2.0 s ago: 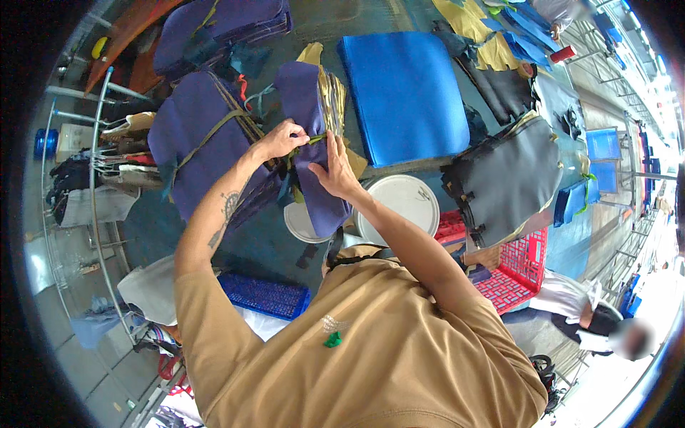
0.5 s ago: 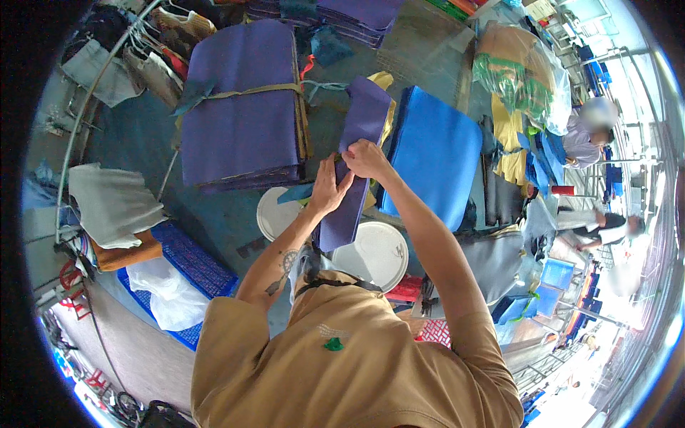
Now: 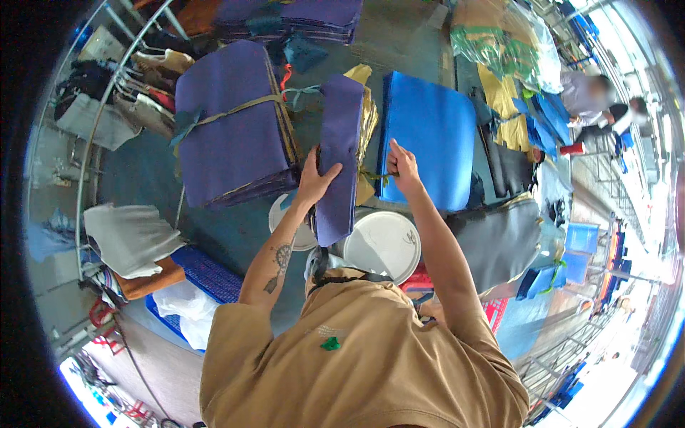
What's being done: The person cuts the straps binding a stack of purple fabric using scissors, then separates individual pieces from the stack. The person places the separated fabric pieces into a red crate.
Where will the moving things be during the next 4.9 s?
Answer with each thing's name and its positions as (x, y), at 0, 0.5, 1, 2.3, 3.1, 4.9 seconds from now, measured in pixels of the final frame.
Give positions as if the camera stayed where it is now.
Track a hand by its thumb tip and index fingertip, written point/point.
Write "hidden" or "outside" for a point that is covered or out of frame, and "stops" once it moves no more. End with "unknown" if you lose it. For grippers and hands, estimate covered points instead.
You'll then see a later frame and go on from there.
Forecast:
green fabric tie strap: (375, 177) (383, 193) stops
thin bunch of purple fabric strips: (339, 157) (339, 157) (342, 158) (336, 142) (336, 142) (346, 137)
left hand: (338, 163)/(317, 146) (320, 146)/(313, 144) (323, 140)/(322, 137) (360, 218)/(350, 186) (362, 220)/(354, 189) (335, 161)/(328, 156)
right hand: (393, 140)/(394, 155) (346, 145)/(363, 145) (352, 151)/(355, 156) (306, 176)/(297, 162) (327, 105)/(326, 87) (320, 214)/(348, 191)

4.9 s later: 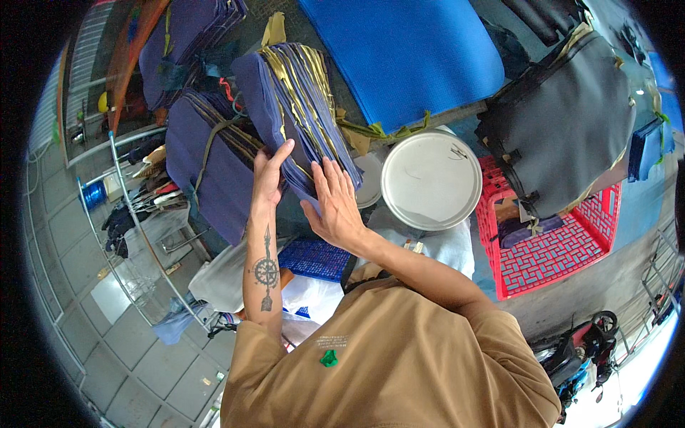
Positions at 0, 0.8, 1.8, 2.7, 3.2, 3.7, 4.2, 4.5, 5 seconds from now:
left hand: (290, 142)/(290, 135) (290, 142)/(287, 141) (308, 126)/(306, 133) (304, 137)/(300, 137) (303, 135)/(302, 136) (302, 134)/(302, 135) (305, 134)/(302, 134) (300, 135)/(291, 137) (303, 130)/(302, 135)
right hand: (307, 205)/(319, 164) (284, 195)/(311, 153) (304, 186)/(314, 136) (304, 189)/(326, 146) (304, 190)/(314, 147) (306, 186)/(319, 150) (308, 185)/(319, 157) (309, 187)/(311, 170) (309, 200)/(321, 166)

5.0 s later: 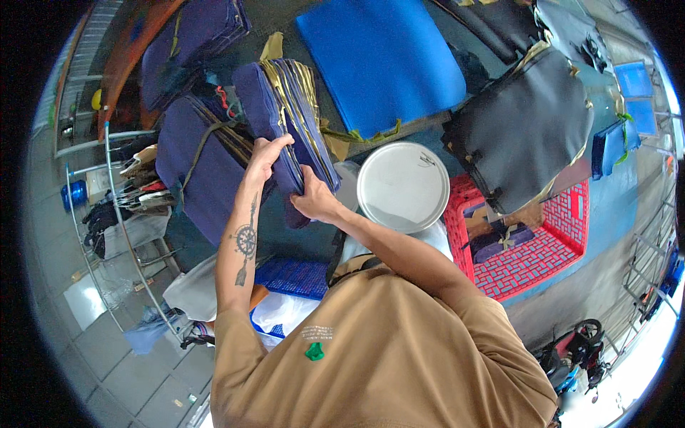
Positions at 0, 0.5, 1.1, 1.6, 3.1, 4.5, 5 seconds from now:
thin bunch of purple fabric strips: (265, 126) (259, 130) (263, 147) (370, 75) (403, 86) stops
left hand: (291, 135)/(289, 142) (233, 141)/(260, 130) (222, 101)/(234, 96) (330, 18)/(338, 18) (315, 159)/(266, 153) (282, 182)/(274, 178) (286, 179)/(286, 168)
right hand: (292, 198)/(304, 170) (259, 166)/(252, 138) (305, 197)/(290, 153) (402, 144)/(400, 122) (422, 138)/(438, 120) (325, 192)/(323, 175) (320, 179)/(322, 171)

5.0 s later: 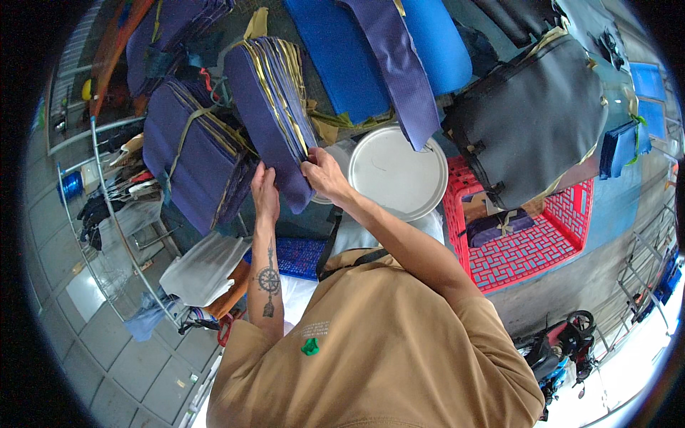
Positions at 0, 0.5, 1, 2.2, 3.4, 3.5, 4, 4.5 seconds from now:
thick bunch of purple fabric strips: (265, 126) (263, 122) (260, 117) (263, 122) (214, 120) (207, 125) (166, 178) (198, 177)
left hand: (270, 166)/(271, 153) (272, 168)/(273, 155) (270, 167)/(272, 154) (242, 152)/(257, 150) (190, 99)/(204, 88) (182, 107)/(202, 90) (139, 160)/(147, 146) (176, 150)/(183, 146)
right hand: (305, 167)/(309, 156) (288, 173)/(307, 151) (284, 183)/(302, 153) (272, 169)/(272, 158) (256, 190)/(246, 140) (262, 199)/(247, 147) (229, 217)/(210, 176) (236, 208)/(236, 191)

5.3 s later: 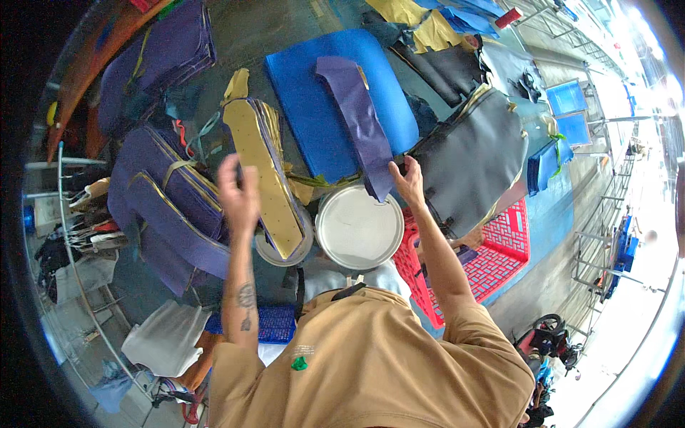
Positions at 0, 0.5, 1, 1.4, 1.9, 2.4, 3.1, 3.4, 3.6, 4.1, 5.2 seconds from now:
thin bunch of purple fabric strips: (362, 122) (359, 122) (360, 116) (349, 155) (222, 176) (257, 172) stops
thick bunch of purple fabric strips: (174, 225) (174, 225) (174, 225) (174, 225) (174, 225) (174, 225) (174, 225) (174, 225) (174, 225) (181, 226) (193, 224)
left hand: (250, 166)/(239, 156) (353, 154)/(356, 154) (332, 118)/(349, 135) (305, 92)/(318, 91) (194, 108)/(204, 107) (230, 113)/(230, 121) (285, 173)/(262, 150) (254, 167)/(251, 148) (248, 183)/(231, 165) (205, 292)/(199, 285) (139, 176)/(152, 168)
right hand: (390, 164)/(406, 154) (378, 162)/(391, 149) (374, 137)/(369, 131) (381, 203)/(369, 176) (258, 235)/(259, 203) (282, 223)/(288, 205) (290, 224)/(305, 202) (259, 207)/(252, 195) (220, 220)/(216, 212) (221, 266)/(227, 245) (237, 279)/(229, 239)

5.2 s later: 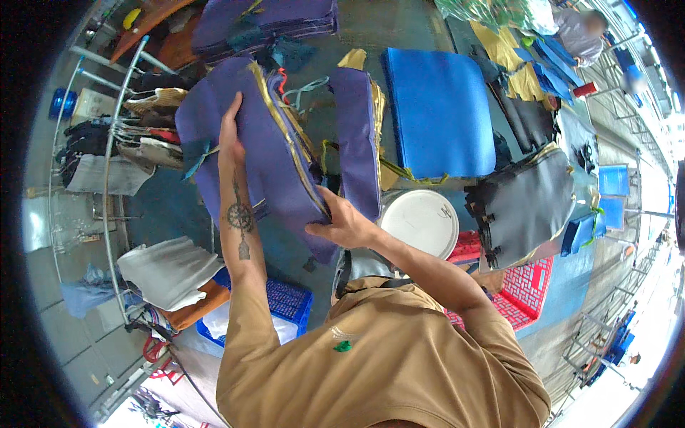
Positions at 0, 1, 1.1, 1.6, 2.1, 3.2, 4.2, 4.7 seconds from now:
green fabric tie strap: (402, 173) (402, 173) (402, 173) (402, 173) (400, 165) (327, 162) (289, 135) (283, 137)
thick bunch of purple fabric strips: (276, 163) (350, 150) (348, 151) (357, 159) (355, 148) stops
left hand: (239, 94)/(251, 95) (337, 78)/(321, 90) (330, 82)/(317, 85) (373, 131)/(364, 104) (358, 120)/(345, 101) (329, 150)/(327, 147) (262, 113)/(271, 120) (214, 145)/(199, 150)
right hand: (311, 229)/(314, 189) (355, 208)/(367, 214) (350, 216)/(367, 217) (358, 213)/(374, 219) (409, 171)/(411, 166) (354, 161)/(380, 132) stops

